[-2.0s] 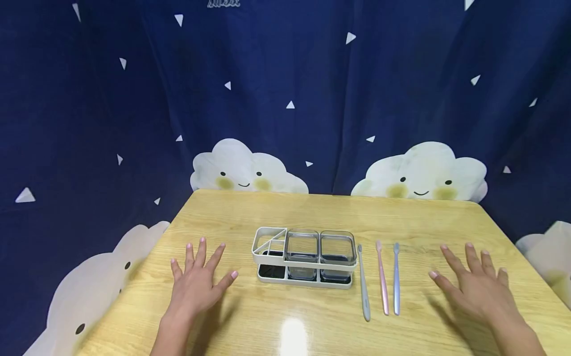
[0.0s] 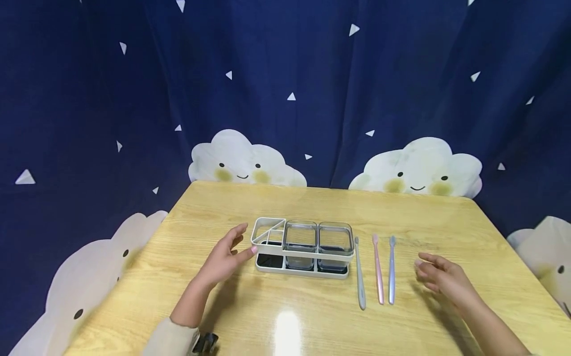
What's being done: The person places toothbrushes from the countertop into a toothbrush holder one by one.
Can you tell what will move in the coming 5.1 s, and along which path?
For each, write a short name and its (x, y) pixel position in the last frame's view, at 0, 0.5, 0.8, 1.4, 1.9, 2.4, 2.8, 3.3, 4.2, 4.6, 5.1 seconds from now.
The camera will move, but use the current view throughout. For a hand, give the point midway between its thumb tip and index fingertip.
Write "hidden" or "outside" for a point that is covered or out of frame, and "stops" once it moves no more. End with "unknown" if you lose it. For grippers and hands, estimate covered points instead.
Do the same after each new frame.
blue toothbrush: (392, 270) (392, 270) (392, 270) (392, 270) (392, 270) (392, 270) (392, 269) (398, 272) (408, 273) (405, 270) (403, 265)
right hand: (420, 257) (416, 254) (417, 253) (409, 247) (404, 247) (395, 252) (393, 255) (392, 257) (396, 256) (395, 252) (395, 245)

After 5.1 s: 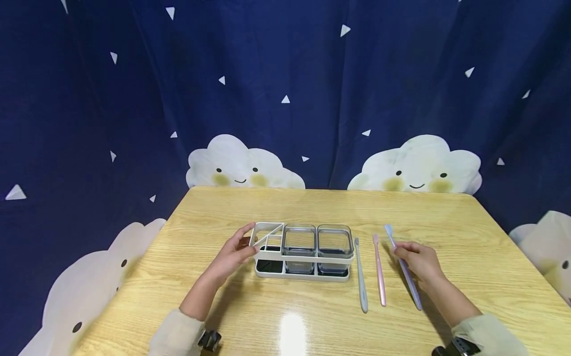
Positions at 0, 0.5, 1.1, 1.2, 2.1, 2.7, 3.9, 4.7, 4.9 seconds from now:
blue toothbrush: (404, 266) (403, 256) (397, 245) (397, 244) (391, 236) (386, 228) (348, 204) (315, 205) (308, 207)
right hand: (395, 246) (402, 235) (403, 230) (402, 229) (396, 223) (393, 215) (353, 194) (322, 192) (313, 195)

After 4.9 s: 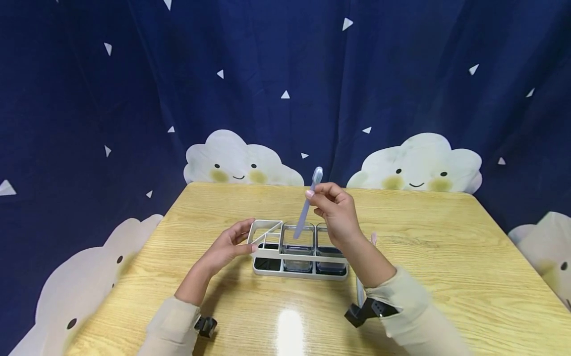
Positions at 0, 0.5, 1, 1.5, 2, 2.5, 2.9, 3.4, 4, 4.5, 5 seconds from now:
blue toothbrush: (307, 206) (293, 207) (284, 212) (281, 220) (278, 228) (277, 234) stops
right hand: (313, 194) (300, 193) (289, 199) (284, 209) (279, 218) (278, 225) (279, 226) (292, 219) (316, 220) (337, 223) (357, 226)

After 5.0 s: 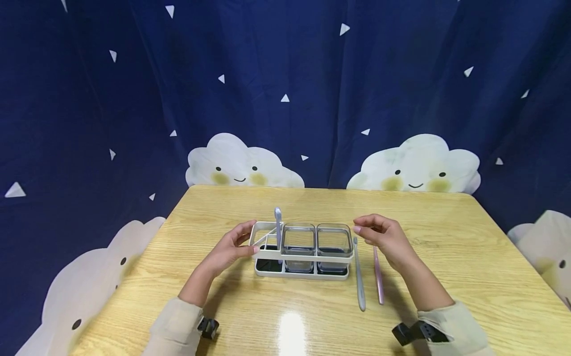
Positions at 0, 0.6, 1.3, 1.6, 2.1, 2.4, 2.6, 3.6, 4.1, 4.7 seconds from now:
right hand: (356, 226) (374, 233) (384, 237) (385, 239) (384, 246) (382, 250) (380, 250) (373, 254) (377, 254) (379, 249)

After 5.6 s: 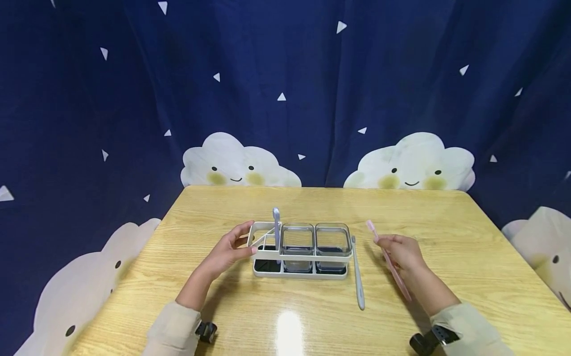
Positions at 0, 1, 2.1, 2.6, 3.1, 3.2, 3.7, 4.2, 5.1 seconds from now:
pink toothbrush: (389, 260) (381, 239) (376, 217) (358, 210) (335, 212) (332, 212) (312, 211) (290, 213) (281, 223)
right hand: (377, 240) (379, 221) (380, 200) (363, 195) (342, 196) (337, 195) (314, 195) (293, 198) (285, 209)

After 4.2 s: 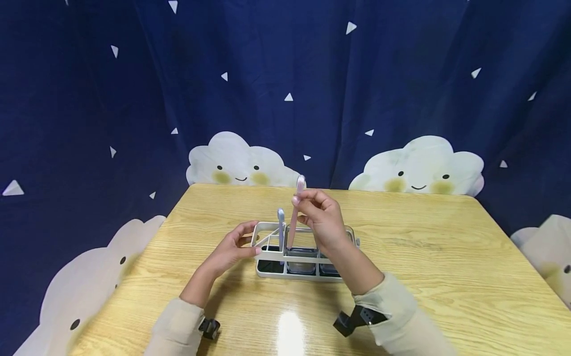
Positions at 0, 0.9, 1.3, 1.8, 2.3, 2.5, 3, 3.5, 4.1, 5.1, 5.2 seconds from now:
pink toothbrush: (294, 215) (286, 224) (284, 229) (282, 235) (281, 239) (281, 242) (282, 243) (283, 248) stops
right hand: (298, 199) (290, 210) (287, 216) (285, 224) (285, 230) (285, 233) (289, 231) (302, 225) (324, 226) (356, 231) (359, 232)

